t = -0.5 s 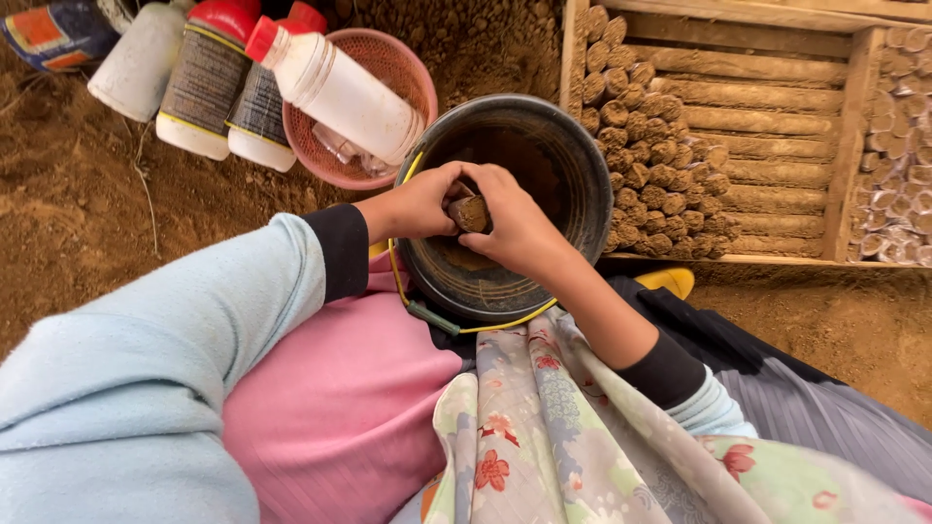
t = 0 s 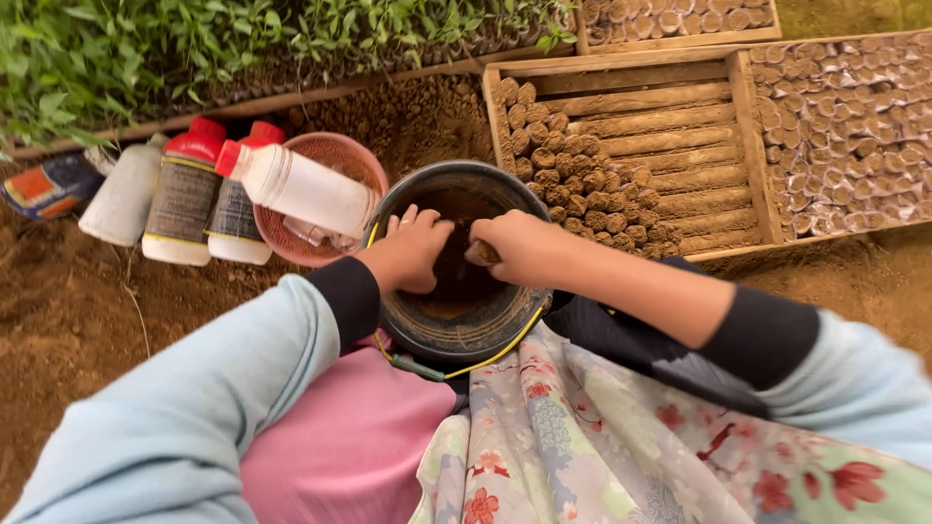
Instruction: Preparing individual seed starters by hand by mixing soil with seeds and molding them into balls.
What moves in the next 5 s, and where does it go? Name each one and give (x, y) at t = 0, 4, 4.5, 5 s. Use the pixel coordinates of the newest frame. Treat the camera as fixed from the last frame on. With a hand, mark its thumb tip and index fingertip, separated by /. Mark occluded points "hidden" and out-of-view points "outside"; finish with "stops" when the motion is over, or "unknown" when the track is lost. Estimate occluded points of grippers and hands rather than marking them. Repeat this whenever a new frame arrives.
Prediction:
right hand: (496, 268)/(479, 245) (606, 147)/(595, 142) (477, 191)/(480, 198) (434, 200)/(433, 182)

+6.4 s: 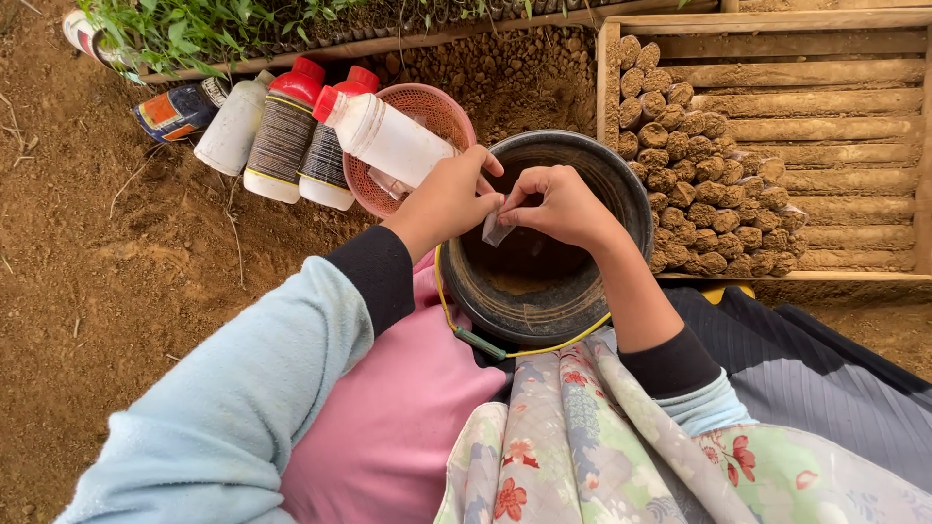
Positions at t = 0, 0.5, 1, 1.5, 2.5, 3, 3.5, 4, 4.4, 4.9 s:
soil-filled plastic seed starter sleeve: (497, 227) (496, 225) (502, 201) (502, 198) (505, 178) (497, 171) (501, 190) (507, 209) stops
left hand: (495, 201)/(493, 176) (490, 209)/(497, 178) (482, 192)/(491, 161) (490, 194)/(492, 186) (487, 175)/(503, 173) (476, 177)/(494, 167) (485, 192)/(498, 179) (492, 206)/(498, 200) (492, 214)/(493, 207) (495, 222)/(500, 218)
right hand: (505, 220)/(506, 215) (508, 218)/(511, 212) (516, 196)/(527, 180) (510, 201)/(513, 200) (499, 189)/(511, 198) (516, 163)/(514, 177) (509, 275)/(502, 266) (516, 257)/(509, 243) (520, 221)/(515, 199) (512, 226)/(506, 206)

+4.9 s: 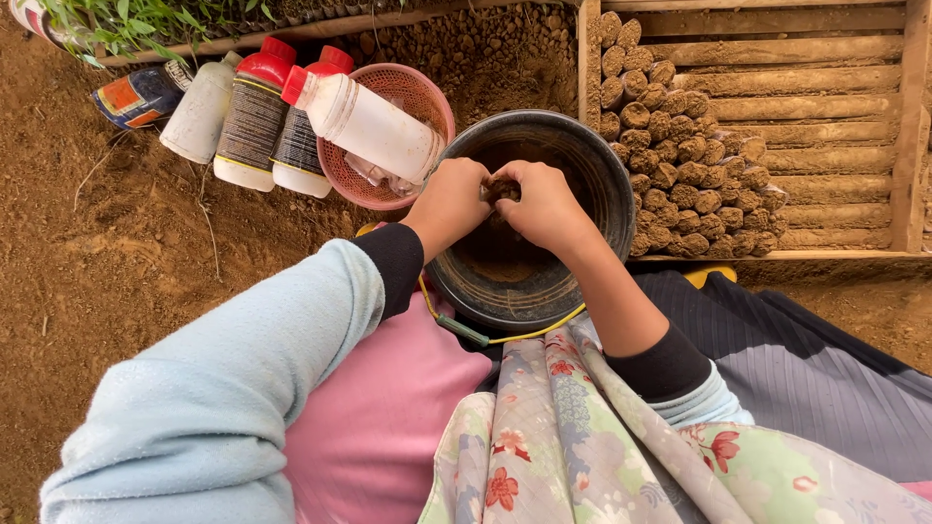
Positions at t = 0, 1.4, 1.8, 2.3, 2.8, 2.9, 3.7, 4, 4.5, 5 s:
left hand: (482, 201)/(486, 197) (476, 208)/(489, 189) (480, 205)/(493, 186) (483, 206)/(498, 186) (488, 204)/(505, 180) (487, 202)/(508, 181) (488, 203)/(509, 146) (505, 220)/(513, 161) (502, 199)/(508, 167) (502, 199)/(511, 166)
right hand: (499, 206)/(492, 185) (507, 246)/(498, 239) (507, 198)/(499, 182) (511, 199)/(500, 183) (502, 192)/(501, 174) (499, 194)/(498, 174) (520, 194)/(517, 156) (517, 186)/(509, 154) (523, 176)/(516, 160) (502, 260)/(496, 256)

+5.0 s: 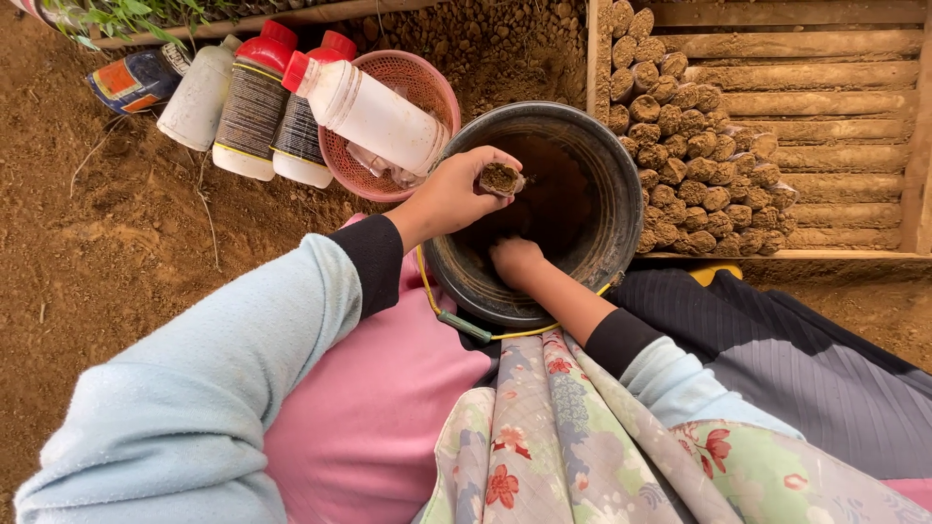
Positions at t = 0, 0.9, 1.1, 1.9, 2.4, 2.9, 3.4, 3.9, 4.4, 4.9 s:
soil-filled plastic seed starter sleeve: (499, 180) (498, 192) (499, 195) (499, 203) (500, 204) (500, 211) stops
left hand: (508, 199)/(517, 166) (498, 215)/(506, 185) (497, 217)/(504, 184) (493, 225)/(500, 202) (495, 226)/(497, 207) (499, 233)/(501, 212) (501, 231)/(503, 214) (499, 228)/(501, 212) (493, 236)/(493, 218) (493, 232)/(491, 219)
right hand: (505, 259)/(499, 255) (534, 175)/(529, 149) (525, 188)/(514, 158) (520, 202)/(497, 190) (520, 194)/(513, 174) (511, 207)/(507, 183) (520, 207)/(510, 190) (521, 211)/(509, 193) (518, 214)/(507, 189) (514, 217)/(505, 199)

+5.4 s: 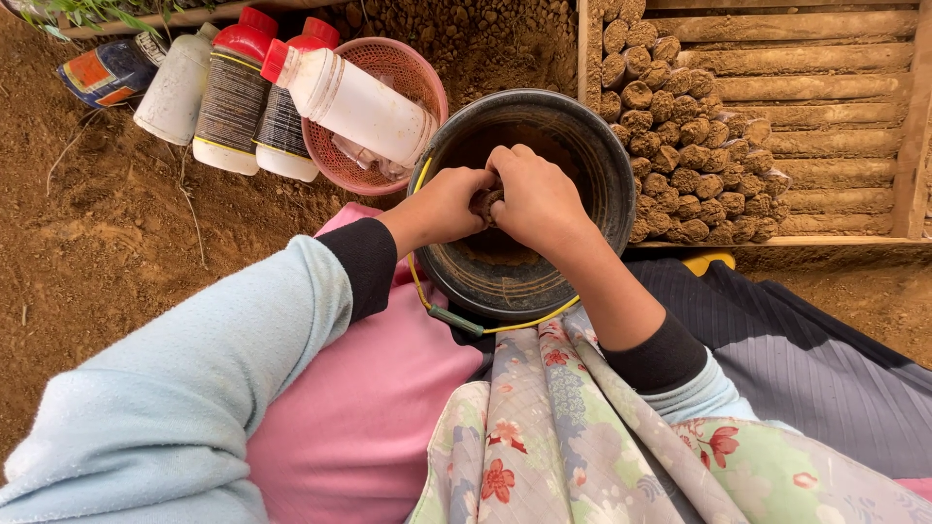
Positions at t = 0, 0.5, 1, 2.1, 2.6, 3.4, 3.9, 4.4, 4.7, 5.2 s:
left hand: (483, 219)/(485, 207) (482, 223)/(482, 209) (479, 229)/(483, 211) (480, 232)/(481, 215) (478, 233)/(484, 209) (480, 231)/(484, 208) (483, 217)/(501, 188) (481, 212)/(501, 182) (484, 215)/(502, 181) (486, 216)/(499, 189)
right hand: (506, 207)/(498, 187) (506, 208)/(497, 186) (507, 210)/(497, 184) (501, 214)/(494, 198) (498, 216)/(489, 192) (501, 215)/(491, 190) (516, 173)/(512, 163) (504, 256)/(504, 254) (508, 262)/(502, 257) (527, 185)/(514, 163)

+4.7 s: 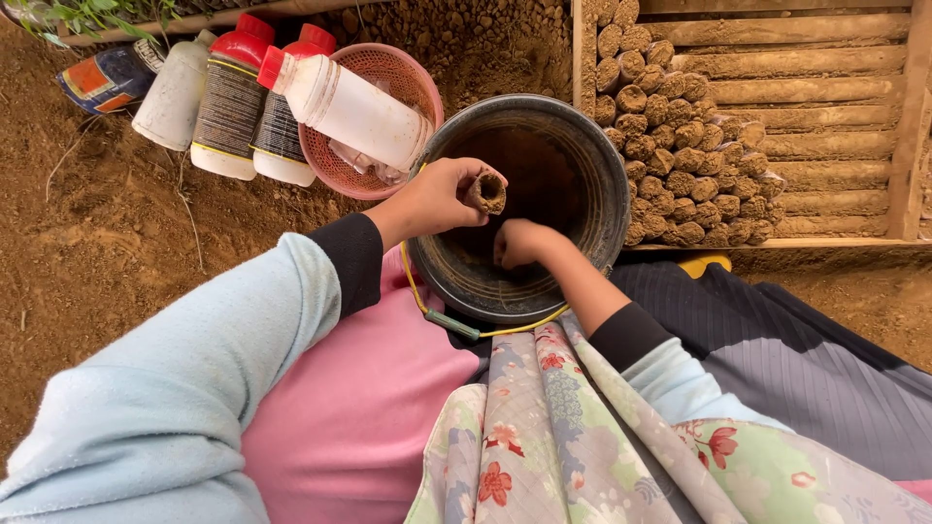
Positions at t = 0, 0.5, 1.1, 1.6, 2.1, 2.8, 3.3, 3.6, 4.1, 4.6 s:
soil-filled plastic seed starter sleeve: (488, 192) (491, 197) (492, 202) (493, 204) (501, 201) (512, 198) (558, 203) (759, 80) (766, 121) (741, 147)
left hand: (487, 219)/(504, 186) (488, 221)/(501, 194) (493, 225)/(492, 206) (488, 225)/(493, 204) (491, 210)/(483, 197) (508, 222)/(513, 162) (491, 249)/(519, 193) (501, 240)/(509, 228) (477, 263)/(495, 219) (517, 348)/(549, 318)
right hand: (510, 267)/(504, 262) (529, 190)/(516, 169) (517, 201)/(492, 190) (534, 217)/(482, 175) (513, 228)/(472, 167) (524, 242)/(505, 160) (574, 223)/(565, 196) (758, 122)/(765, 68) (761, 147)/(767, 122) (731, 171)/(745, 154)

